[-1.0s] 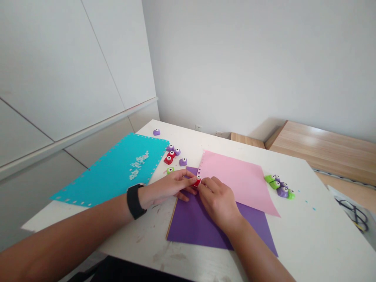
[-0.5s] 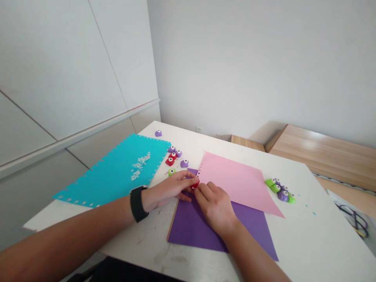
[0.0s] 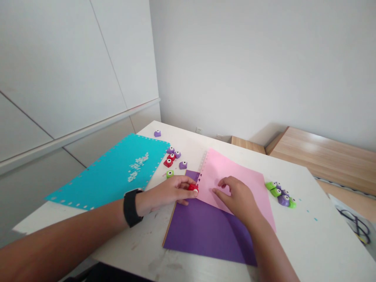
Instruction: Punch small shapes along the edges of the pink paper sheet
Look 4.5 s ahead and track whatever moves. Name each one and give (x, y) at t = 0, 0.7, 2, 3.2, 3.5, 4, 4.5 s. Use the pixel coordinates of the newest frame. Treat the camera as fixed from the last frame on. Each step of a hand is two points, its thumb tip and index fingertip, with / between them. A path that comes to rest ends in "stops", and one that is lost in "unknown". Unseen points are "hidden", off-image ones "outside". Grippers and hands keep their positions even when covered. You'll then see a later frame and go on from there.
pink paper sheet: (236, 186) (229, 187) (228, 186) (230, 186) (231, 183) (252, 188) (229, 191)
red craft punch: (193, 188) (193, 191) (193, 189) (185, 174) (183, 169) (178, 166) (180, 170)
left hand: (198, 194)/(198, 188) (197, 202)/(197, 194) (199, 197)/(197, 193) (188, 171)/(188, 176) (182, 165)/(183, 171) (179, 162)/(178, 165) (184, 171)/(183, 169)
right hand: (216, 189)/(219, 187) (221, 157)/(223, 155) (224, 154)/(226, 159) (229, 155)/(230, 158) (230, 152)/(231, 155) (252, 146)/(253, 152) (219, 160)/(218, 155)

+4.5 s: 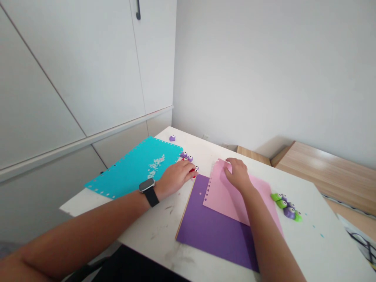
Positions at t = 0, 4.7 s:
left hand: (197, 174)/(196, 172) (188, 203)/(191, 203)

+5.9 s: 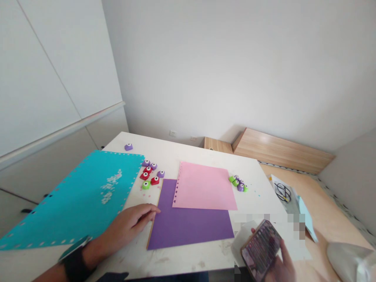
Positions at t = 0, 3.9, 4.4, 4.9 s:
black smartphone: (261, 250) hidden (253, 168) (254, 169)

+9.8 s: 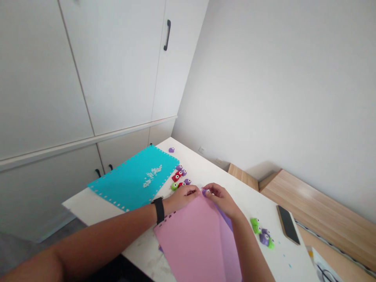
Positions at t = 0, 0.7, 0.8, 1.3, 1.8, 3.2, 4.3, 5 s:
pink paper sheet: (197, 239) (197, 238) (196, 239) (197, 238) (196, 239) (192, 245) (190, 250) (188, 250)
purple craft punch: (206, 192) (204, 193) (204, 192) (204, 190) (205, 190) (202, 193) (205, 182) (191, 177)
left hand: (201, 192)/(200, 197) (201, 190)/(200, 195) (201, 190)/(200, 195) (200, 190)/(200, 193) (200, 189)/(200, 192) (199, 191)/(198, 192) (196, 200)/(198, 197) (196, 201)/(197, 203)
right hand: (207, 194)/(204, 190) (203, 199)/(203, 192) (203, 197)/(204, 190) (204, 194)/(203, 190) (204, 195)/(203, 189) (201, 196)/(199, 194) (205, 178)/(203, 178) (207, 172)/(206, 171)

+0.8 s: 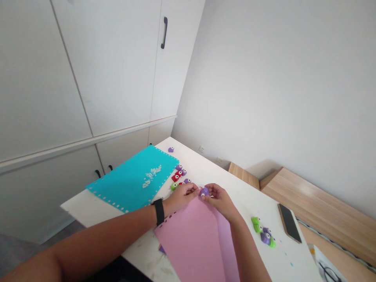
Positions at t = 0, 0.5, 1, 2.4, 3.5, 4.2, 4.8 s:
pink paper sheet: (197, 240) (197, 239) (197, 240) (192, 246) (191, 251) (189, 250) (201, 245)
purple craft punch: (204, 192) (205, 190) (205, 190) (202, 193) (205, 181) (191, 176) (191, 176)
left hand: (201, 191)/(200, 195) (200, 191)/(200, 193) (199, 189)/(200, 192) (199, 191)/(198, 192) (196, 200)/(198, 197) (196, 201)/(197, 203) (198, 191)/(197, 188)
right hand: (203, 198)/(204, 190) (204, 195)/(203, 190) (204, 195)/(203, 189) (201, 196)/(199, 194) (205, 178)/(204, 177) (207, 171)/(207, 171) (260, 220)/(263, 221)

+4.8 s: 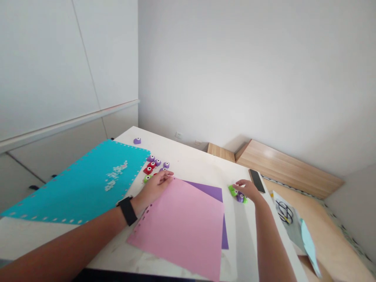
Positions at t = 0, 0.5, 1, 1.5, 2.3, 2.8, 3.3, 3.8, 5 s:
pink paper sheet: (183, 225) (184, 224) (178, 224) (175, 224) (176, 226) stops
green craft punch: (232, 188) (217, 170) (184, 172) (180, 171) (176, 176) (174, 178) stops
right hand: (234, 187)/(237, 187) (217, 173)/(218, 171) (187, 178)/(187, 169) (183, 173)/(183, 169) (184, 181)/(176, 175) (184, 181)/(172, 177) (178, 183)/(176, 174) (176, 186)/(174, 178) (176, 185)/(175, 182)

